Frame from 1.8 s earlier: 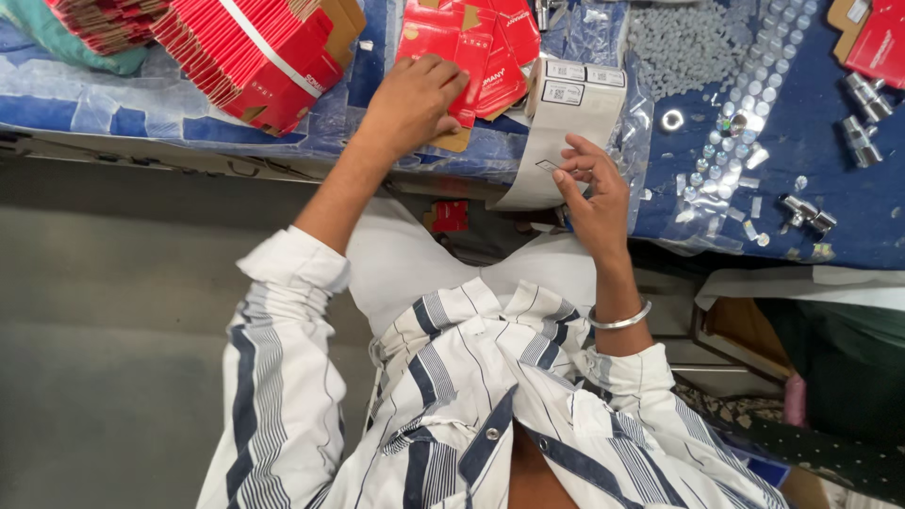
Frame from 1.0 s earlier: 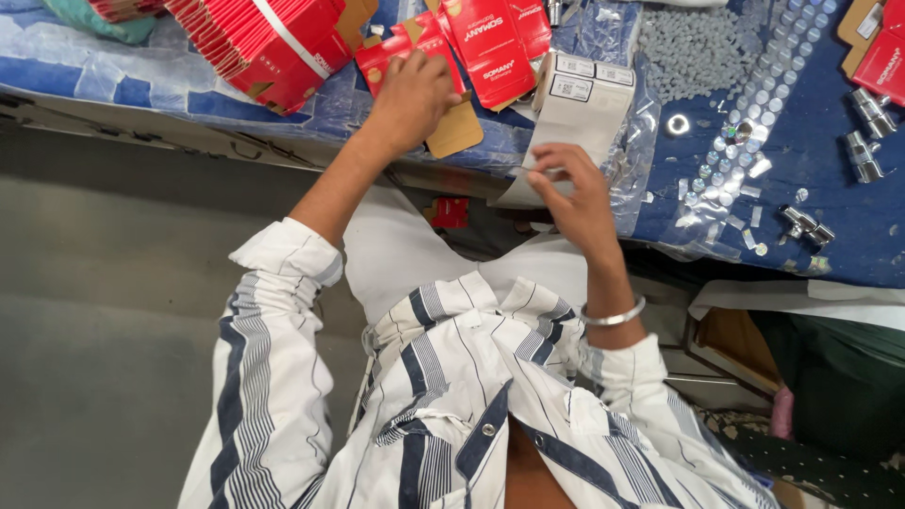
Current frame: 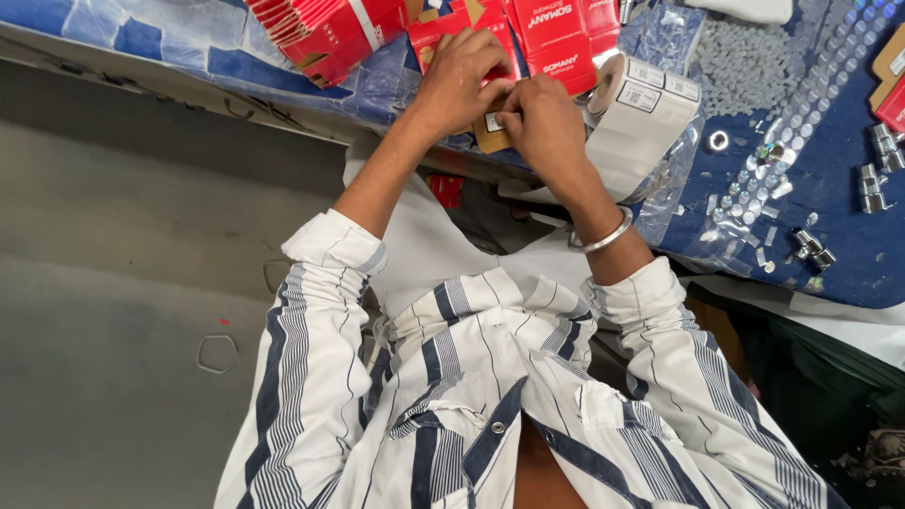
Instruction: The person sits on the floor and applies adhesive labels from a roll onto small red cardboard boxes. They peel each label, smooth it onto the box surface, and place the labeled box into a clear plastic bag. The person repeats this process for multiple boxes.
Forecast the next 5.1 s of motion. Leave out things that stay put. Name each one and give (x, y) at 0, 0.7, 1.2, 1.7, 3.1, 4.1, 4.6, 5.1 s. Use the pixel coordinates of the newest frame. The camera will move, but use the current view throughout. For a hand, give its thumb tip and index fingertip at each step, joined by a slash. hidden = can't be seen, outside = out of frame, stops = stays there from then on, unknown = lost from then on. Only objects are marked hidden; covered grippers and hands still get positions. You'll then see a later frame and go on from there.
flat red cardboard box: (470, 71) (467, 70) (520, 206) hidden hidden hidden hidden hidden
flat red cardboard box: (554, 37) (554, 37) (554, 37) (554, 37) (557, 11) outside (555, 28) (544, 36)
small white label: (498, 122) (499, 115) (549, 234) hidden hidden hidden hidden hidden
small white label: hidden hidden (597, 90) (597, 90) (631, 138) (606, 150) (603, 152) (591, 162)
left hand: (505, 87)/(501, 72) (500, 108)/(502, 77) (524, 210)/(518, 195) (615, 117)/(625, 76) (578, 73)/(584, 17) outside (542, 128)/(547, 105) (556, 78)/(555, 71)
right hand: (501, 118)/(514, 112) (537, 98)/(533, 72) (564, 211)/(549, 206) (684, 178)/(686, 167) (655, 145)/(663, 139) (626, 160)/(633, 156) (620, 162)/(629, 158) (613, 172)/(621, 166)

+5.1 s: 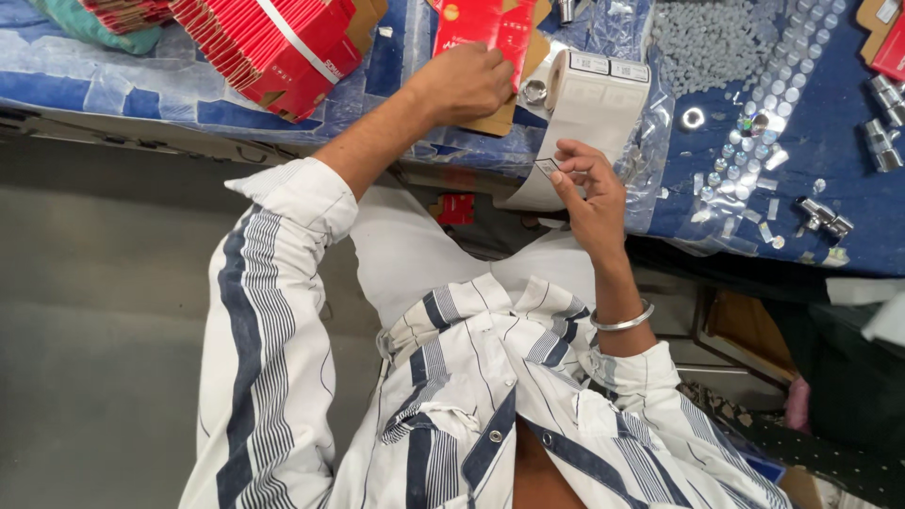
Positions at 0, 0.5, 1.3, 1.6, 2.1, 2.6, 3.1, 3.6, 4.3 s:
roll of white labels: (601, 82) (601, 82) (601, 82) (601, 82) (601, 82) (614, 68) (618, 99) (614, 91) (608, 86)
flat red cardboard box: (470, 54) (453, 69) (458, 72) (449, 59) (721, 52) hidden hidden hidden hidden
flat red cardboard box: (518, 42) (518, 42) (518, 42) (518, 42) (518, 42) (518, 42) (518, 42) (518, 42) (491, 20)
small white label: (547, 167) (484, 128) (485, 125) (481, 121) hidden hidden hidden hidden hidden
small white label: hidden hidden hidden hidden hidden hidden (609, 118) (609, 102) (589, 167)
left hand: (491, 91)/(489, 85) (482, 91)/(472, 76) (477, 107)/(479, 77) (476, 98)/(469, 82) (481, 119)/(473, 107) (582, 90)/(592, 32) (587, 138)/(612, 80) (591, 123)/(599, 97) (507, 74)/(487, 20)
right hand: (554, 175)/(561, 168) (487, 132)/(499, 126) (482, 120)/(519, 79) (487, 114)/(513, 78) (723, 71)/(715, 64) (618, 98)/(646, 67) (597, 132)/(629, 94) (617, 116)/(628, 100) (596, 175)/(604, 167)

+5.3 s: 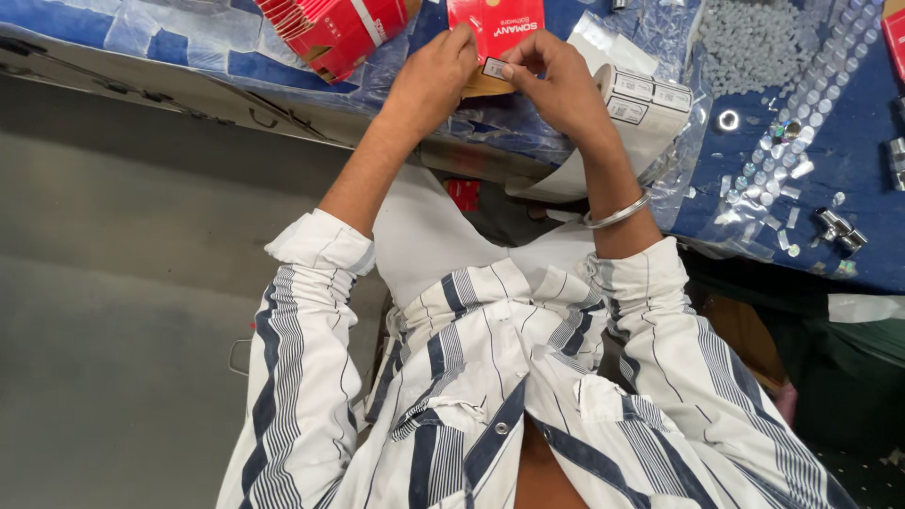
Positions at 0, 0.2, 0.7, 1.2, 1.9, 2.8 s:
flat red cardboard box: (495, 31) (498, 32) (505, 29) (502, 27) (556, 83) hidden
small white label: (496, 68) (503, 77) (485, 80) (491, 78) (540, 159) hidden
left hand: (459, 71)/(467, 56) (468, 46)/(466, 39) (483, 37)/(476, 28) (490, 63)/(480, 31) (510, 158)/(499, 140) (604, 109)/(612, 87)
right hand: (506, 68)/(517, 66) (510, 79)/(521, 74) (491, 77)/(504, 76) (497, 78)/(524, 29) (568, 149)/(573, 143) (617, 120)/(642, 91)

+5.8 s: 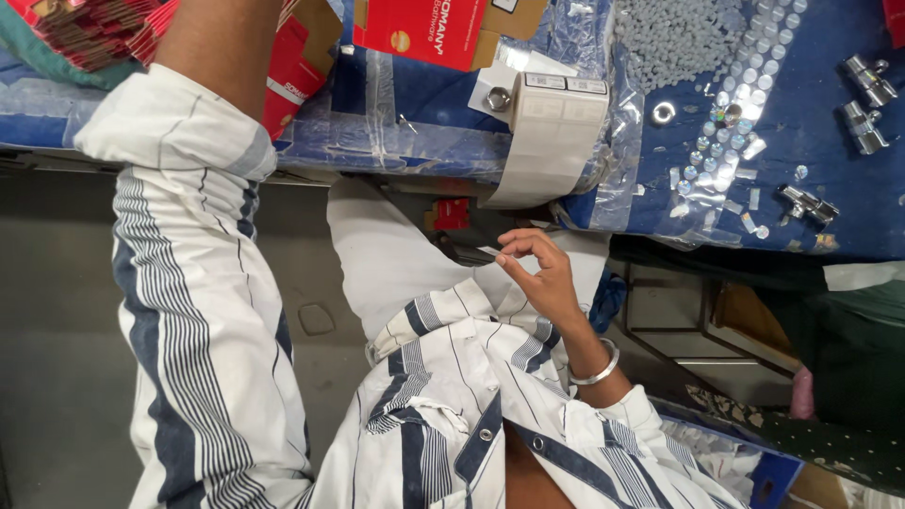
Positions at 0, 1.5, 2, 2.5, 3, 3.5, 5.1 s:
stack of flat red boxes: hidden outside (332, 22) (433, 108) (425, 113) (426, 90) (426, 90)
flat red cardboard box: hidden hidden hidden (418, 51) (411, 57) hidden (476, 62)
small white label: (491, 252) (488, 266) (493, 259) (524, 235) (508, 241) (505, 241) (499, 90)
right hand: (500, 259)/(506, 255) (499, 272)/(501, 265) (502, 266)/(505, 260) (531, 247)/(537, 242) (516, 251)/(521, 243) (515, 251)/(520, 243) (507, 78)/(512, 57)

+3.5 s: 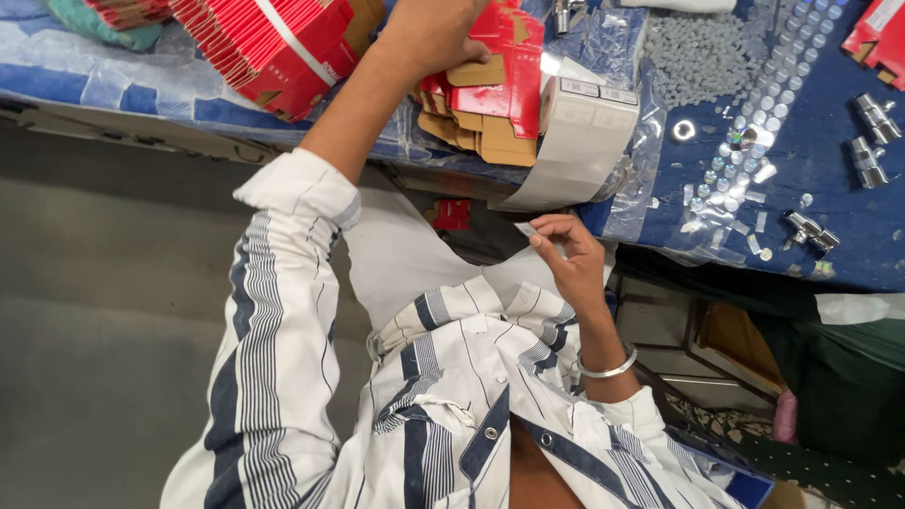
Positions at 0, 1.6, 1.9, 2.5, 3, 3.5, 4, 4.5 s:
roll of white labels: (591, 107) (591, 107) (591, 107) (608, 93) (608, 93) (608, 81) (619, 81) (602, 80)
flat red cardboard box: hidden hidden (492, 61) (492, 61) (492, 61) (492, 61) (492, 61) (494, 82)
small white label: (525, 229) (538, 78) hidden hidden hidden hidden hidden hidden
small white label: hidden hidden hidden hidden (612, 100) (615, 83) (621, 80) (553, 163)
right hand: (534, 239)/(539, 232) (548, 66)/(554, 48) (738, 86)/(722, 85) (595, 133)/(648, 85) (602, 117)/(630, 87) (622, 96)/(630, 89) (631, 92)/(637, 90) (565, 168)/(573, 161)

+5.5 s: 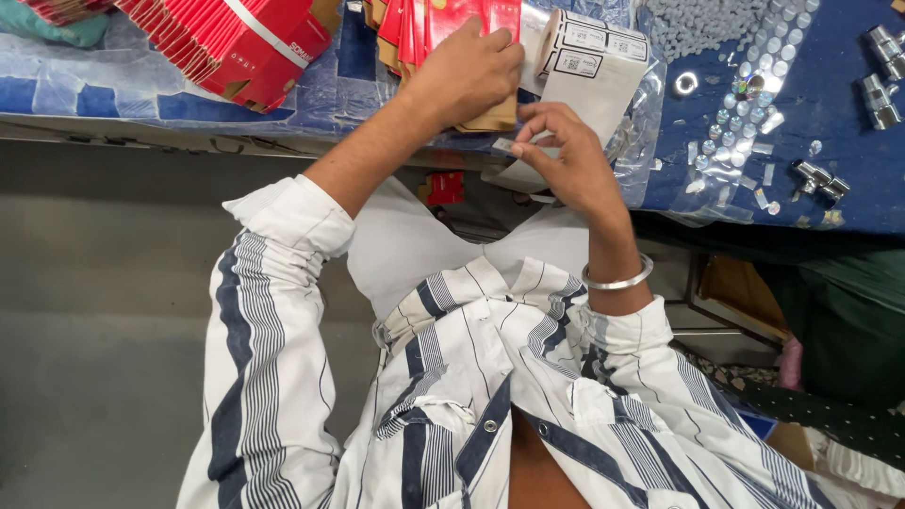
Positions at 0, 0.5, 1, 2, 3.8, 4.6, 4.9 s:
roll of white labels: (594, 49) (594, 49) (594, 49) (594, 49) (594, 49) (570, 42) (570, 30)
stack of flat red boxes: (431, 49) (431, 49) (431, 49) (434, 59) outside hidden hidden
flat red cardboard box: hidden hidden hidden (444, 37) hidden (380, 26) (380, 26)
small white label: (505, 146) (468, 103) (480, 88) hidden hidden hidden hidden
left hand: (506, 92)/(495, 81) (493, 61)/(481, 47) (499, 53)/(485, 44) (445, 38)/outside outside (545, 76)/(570, 5) (555, 60)/(573, 8)
right hand: (514, 149)/(523, 142) (476, 103)/(488, 97) (478, 91)/(519, 51) (562, 169)/(566, 152) (584, 154)/(593, 141) (570, 65)/(589, 47) (572, 59)/(590, 32)

